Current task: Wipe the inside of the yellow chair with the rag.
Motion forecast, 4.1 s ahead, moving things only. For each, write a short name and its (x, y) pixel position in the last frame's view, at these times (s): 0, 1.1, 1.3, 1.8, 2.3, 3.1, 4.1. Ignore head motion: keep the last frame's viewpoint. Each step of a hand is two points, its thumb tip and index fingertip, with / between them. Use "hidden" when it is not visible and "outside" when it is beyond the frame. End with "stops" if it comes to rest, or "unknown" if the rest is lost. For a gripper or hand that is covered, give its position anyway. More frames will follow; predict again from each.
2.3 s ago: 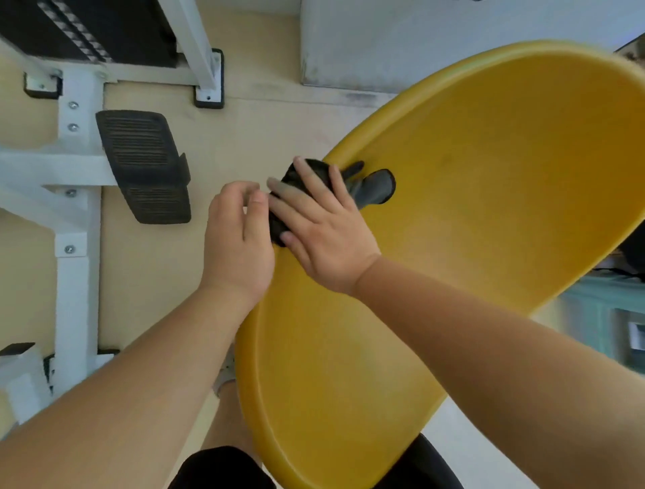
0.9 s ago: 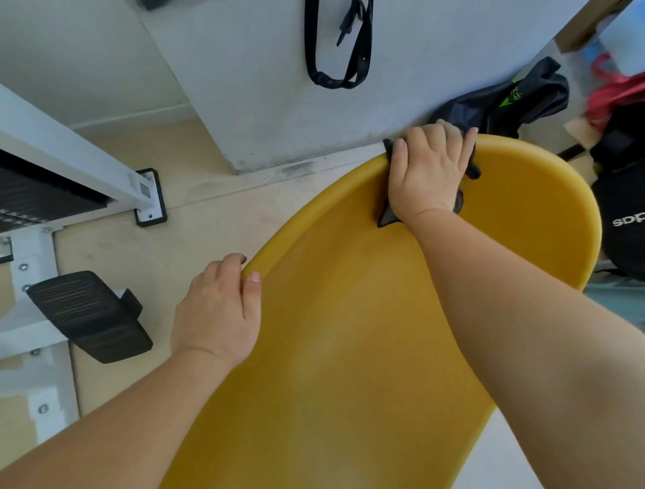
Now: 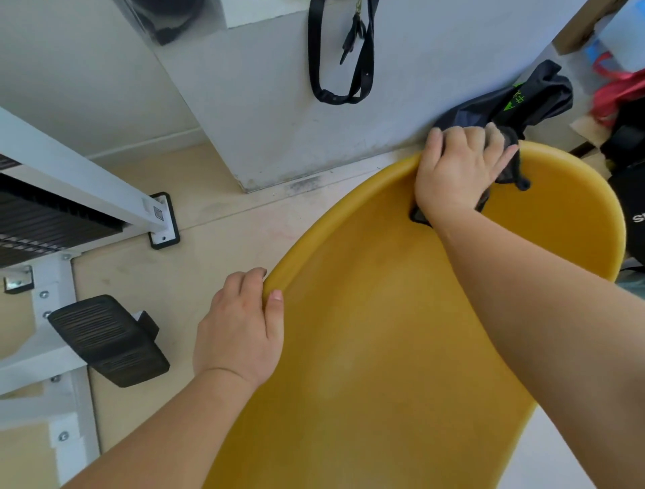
yellow plastic chair: (408, 338) (402, 397) (394, 394) (387, 408) (332, 410) (310, 391) (308, 382)
dark grey and green rag: (474, 176) (276, 408) (302, 324) (277, 425) (236, 346) outside (435, 455)
left hand: (273, 286)/(264, 271) (205, 399)/(216, 380) (202, 399)/(213, 373) (203, 404)/(215, 378) (156, 469)/(165, 438) outside/(162, 409) outside
right hand: (437, 134)/(436, 150) (240, 401)/(268, 353) (307, 276)/(314, 242) (258, 388)/(275, 351) (192, 312)/(249, 265) outside outside/(391, 469)

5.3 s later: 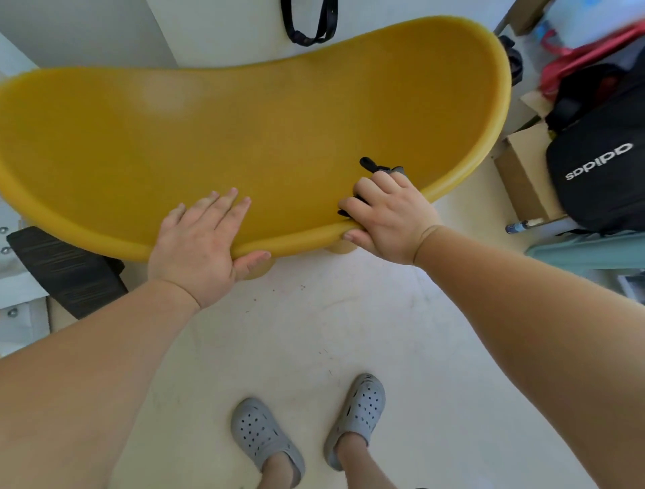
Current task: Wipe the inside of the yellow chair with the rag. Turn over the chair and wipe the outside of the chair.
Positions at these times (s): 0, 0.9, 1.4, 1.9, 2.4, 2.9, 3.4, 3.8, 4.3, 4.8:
yellow plastic chair: (257, 146) (397, 157) (461, 207) (460, 221) (449, 194) (451, 192) (428, 206) (451, 233) (444, 218) (430, 201)
dark grey and green rag: (375, 181) (469, 238) (454, 197) (467, 216) (474, 176) (467, 191) (455, 203) (458, 221) (488, 196) (485, 165)
left hand: (269, 245)/(243, 201) (475, 198)/(468, 149) (496, 170)/(507, 131) (509, 173)/(514, 137) (512, 120)/(524, 85) (513, 119)/(524, 86) (509, 121)/(519, 85) (496, 173)/(518, 138) (526, 127)/(521, 118) (484, 124)/(470, 111)
right hand: (341, 225)/(355, 204) (495, 220)/(478, 214) (474, 186)/(462, 174) (478, 190)/(474, 165) (494, 143)/(490, 119) (489, 152)/(480, 129) (484, 167)/(464, 141) (474, 192)/(471, 163) (509, 178)/(501, 136) (523, 132)/(494, 92)

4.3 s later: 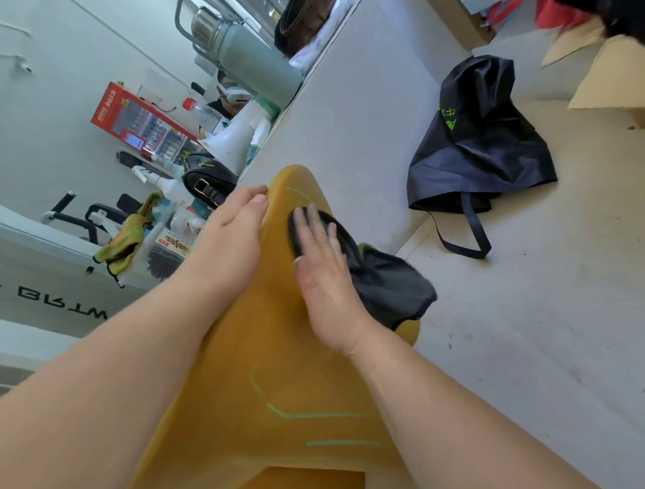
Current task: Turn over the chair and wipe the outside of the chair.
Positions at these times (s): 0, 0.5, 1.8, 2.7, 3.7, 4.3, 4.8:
yellow plastic chair: (277, 363) (287, 340) (269, 375) (247, 408) (286, 362) (291, 347) (268, 380)
dark grey and green rag: (371, 272) (377, 226) (351, 322) (356, 400) (383, 277) (379, 284) (356, 314)
left hand: (257, 194)/(277, 182) (252, 225)/(254, 223) (269, 212)/(264, 177) (302, 237)/(290, 194) (284, 227)/(302, 191) (285, 227)/(304, 193) (288, 205)/(300, 188)
right hand: (300, 250)/(303, 206) (312, 181)/(303, 173) (282, 288)/(318, 249) (270, 389)/(313, 316) (344, 228)/(335, 224) (342, 234)/(324, 236) (294, 298)/(301, 247)

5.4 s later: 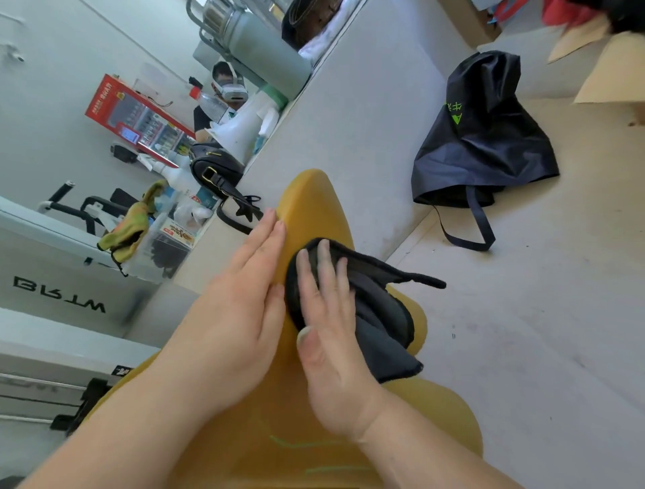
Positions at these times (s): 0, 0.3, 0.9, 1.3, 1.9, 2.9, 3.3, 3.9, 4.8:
yellow plastic chair: (282, 388) (297, 354) (312, 366) (299, 372) (285, 389) (249, 431) (297, 378) (310, 370) (304, 374)
dark grey and green rag: (361, 308) (365, 300) (426, 352) (429, 361) (419, 386) (339, 369) (413, 302) (420, 338) (414, 359)
left hand: (280, 281)/(287, 214) (288, 214)/(292, 162) (274, 287)/(270, 232) (256, 294)/(256, 247) (255, 302)/(254, 248) (222, 352)/(216, 303) (278, 236)/(282, 213) (271, 264)/(272, 211) (267, 273)/(270, 215)
right hand: (306, 317)/(306, 246) (316, 284)/(337, 237) (380, 318)/(372, 300) (370, 346)/(377, 316) (355, 381)/(381, 336) (256, 393)/(300, 303) (365, 294)/(374, 252) (350, 344)/(378, 295) (333, 365)/(382, 312)

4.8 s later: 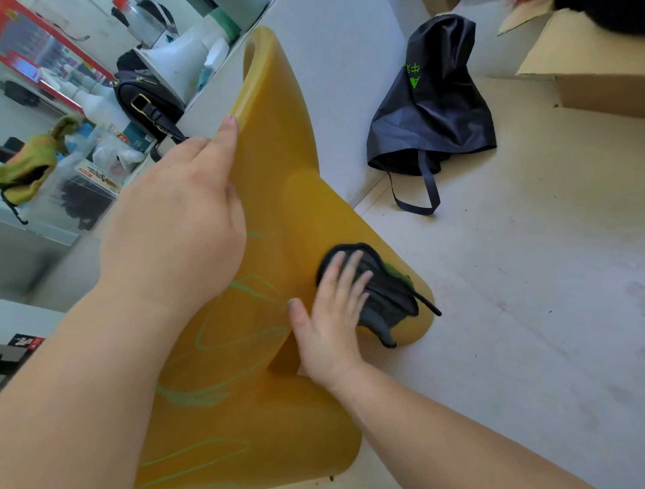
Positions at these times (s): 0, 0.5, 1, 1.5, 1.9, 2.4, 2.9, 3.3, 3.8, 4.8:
yellow plastic chair: (262, 297) (262, 304) (261, 297) (196, 316) (207, 313) (191, 314) (205, 286) (165, 400) (116, 467) (164, 428)
dark grey and green rag: (373, 290) (395, 292) (392, 260) (281, 298) (311, 241) (245, 274) (254, 345) (302, 330) (298, 357) (317, 374)
left hand: (220, 180)/(225, 109) (214, 182)/(224, 111) (205, 201)/(216, 130) (145, 269)/(145, 193) (142, 290)/(155, 220) (154, 279)/(162, 206) (162, 264)/(166, 194) (111, 334)/(131, 252) outside/(34, 401) (39, 486)/(39, 413)
right hand: (292, 296)/(342, 250) (338, 259)/(372, 242) (340, 230)/(356, 203) (211, 306)/(264, 234) (232, 233)/(277, 168) (196, 334)/(225, 235) (170, 417)/(238, 312) (232, 300)/(286, 249) (245, 318)/(281, 277) (227, 350)/(281, 289)

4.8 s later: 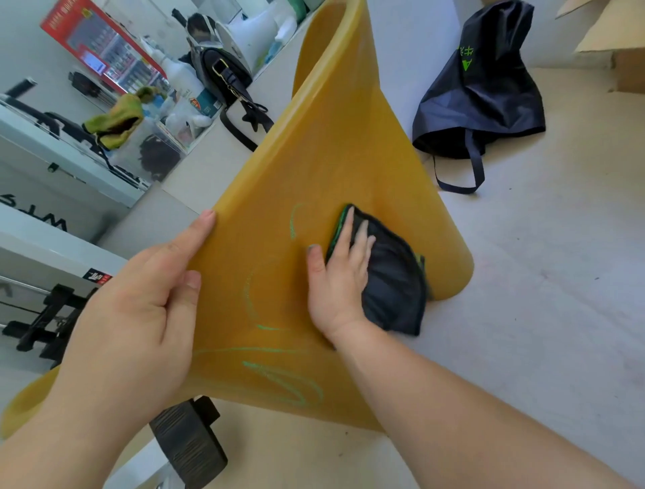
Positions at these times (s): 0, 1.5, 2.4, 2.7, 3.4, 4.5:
yellow plastic chair: (287, 252) (262, 264) (340, 240) (354, 224) (297, 230) (251, 306)
dark grey and green rag: (383, 274) (378, 234) (406, 231) (437, 236) (402, 193) (328, 383)
left hand: (201, 273)/(212, 213) (182, 284)/(198, 226) (338, 167)/(304, 87) (324, 172)/(303, 96) (245, 203)/(252, 149) (141, 361)/(130, 282)
right hand: (313, 238)/(352, 206) (341, 175)/(360, 156) (364, 194)/(397, 187) (418, 190)/(431, 187) (334, 207)/(338, 159) (263, 385)/(301, 324)

